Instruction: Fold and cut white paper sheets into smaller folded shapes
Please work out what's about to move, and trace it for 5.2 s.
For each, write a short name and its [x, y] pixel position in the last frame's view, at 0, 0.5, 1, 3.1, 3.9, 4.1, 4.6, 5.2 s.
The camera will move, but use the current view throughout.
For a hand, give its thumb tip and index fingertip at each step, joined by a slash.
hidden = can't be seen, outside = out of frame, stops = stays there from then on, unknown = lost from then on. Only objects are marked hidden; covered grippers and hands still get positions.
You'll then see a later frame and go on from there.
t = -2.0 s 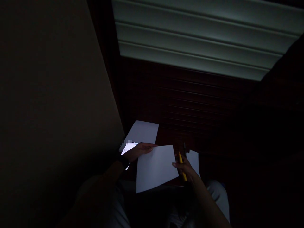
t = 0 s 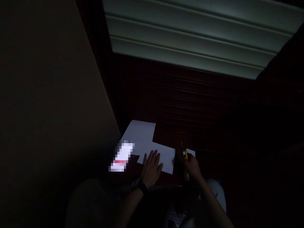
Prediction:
folded white paper sheet: [157, 157] [157, 157] [157, 157] [154, 156] [151, 162] stops
yellow utility knife: [186, 158] [183, 154] [183, 156] [179, 166] [177, 177] [177, 177] stops
left hand: [163, 164]/[162, 154] [162, 164]/[161, 154] [162, 164]/[160, 154] [159, 146]/[160, 142] [164, 166]/[167, 158] [164, 166]/[167, 158] [164, 163]/[166, 155] [164, 164]/[166, 154]
right hand: [182, 156]/[184, 156] [179, 147]/[180, 148] [179, 152]/[182, 152] [178, 169]/[176, 163] [176, 180]/[172, 172] stops

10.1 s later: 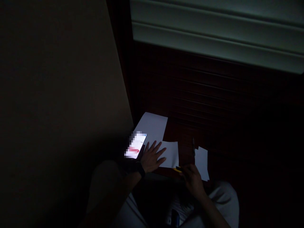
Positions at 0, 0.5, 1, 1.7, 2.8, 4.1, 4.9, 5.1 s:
yellow utility knife: [183, 172] [182, 173] [180, 174] [178, 173] [175, 172] [176, 170] [173, 171] [173, 170]
right hand: [183, 173]/[180, 167] [185, 176]/[181, 169] [182, 175]/[179, 169] [178, 175]/[176, 171] [176, 174]/[173, 171] [179, 174]/[175, 168] [176, 175]/[173, 168] [176, 176]/[172, 168]

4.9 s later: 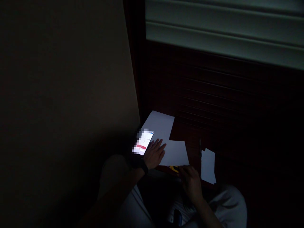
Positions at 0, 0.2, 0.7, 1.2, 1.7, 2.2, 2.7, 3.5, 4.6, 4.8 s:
folded white paper sheet: [170, 153] [169, 152] [169, 153] [169, 153] [169, 153] [169, 160] [170, 145] [169, 150] stops
yellow utility knife: [179, 170] [178, 169] [178, 170] [178, 171] [178, 175] [196, 167] [201, 165] [199, 162] [197, 158] [197, 159]
left hand: [164, 152]/[167, 144] [164, 152]/[167, 144] [164, 152]/[166, 144] [164, 152]/[167, 144] [164, 151]/[166, 143] [164, 172]/[172, 166] [159, 145]/[162, 144] [182, 167]/[180, 154] [179, 166]/[179, 162] [178, 163]/[179, 162]
right hand: [182, 175]/[178, 167] [181, 175]/[177, 167] [181, 173]/[178, 166] [183, 176]/[178, 167] [182, 179]/[178, 172] [197, 169]/[197, 164] [203, 168]/[204, 163] [200, 158]/[197, 158] [199, 153]/[195, 154] [199, 154]/[195, 155]

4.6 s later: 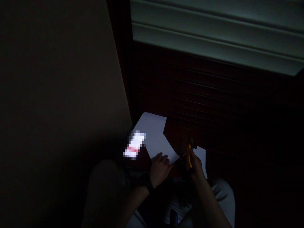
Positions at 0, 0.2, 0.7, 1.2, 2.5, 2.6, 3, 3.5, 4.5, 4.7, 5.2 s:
yellow utility knife: [189, 156] [189, 157] [189, 159] [180, 167] [181, 172] [181, 173] [182, 174] [180, 176] [178, 178] [179, 180] [177, 177]
left hand: [173, 165]/[172, 161] [171, 163]/[172, 162] [169, 159]/[171, 158] [166, 161]/[170, 153] [172, 160]/[175, 153] [173, 161]/[175, 153] [173, 153]/[176, 146] stops
right hand: [191, 150]/[187, 152] [191, 151]/[187, 153] [189, 159]/[187, 158] [180, 166]/[179, 161] [182, 176]/[179, 168] [183, 177]/[180, 169] [184, 177]/[181, 169] [182, 180]/[179, 171] [181, 183]/[176, 171] [181, 186]/[177, 174] [181, 183]/[175, 171]

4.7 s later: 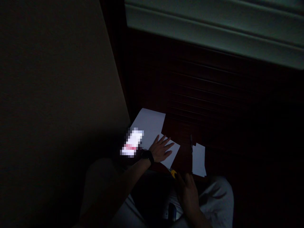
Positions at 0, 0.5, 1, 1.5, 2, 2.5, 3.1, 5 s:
yellow utility knife: [178, 178] [176, 175] [176, 175] [176, 177] [176, 177] [176, 176] [197, 159] [196, 148]
right hand: [180, 184]/[176, 172] [180, 181]/[174, 169] [179, 180]/[174, 169] [180, 182]/[175, 170] [180, 182]/[175, 171] [180, 183]/[174, 170] [198, 162]/[198, 159] [180, 144]/[181, 147]

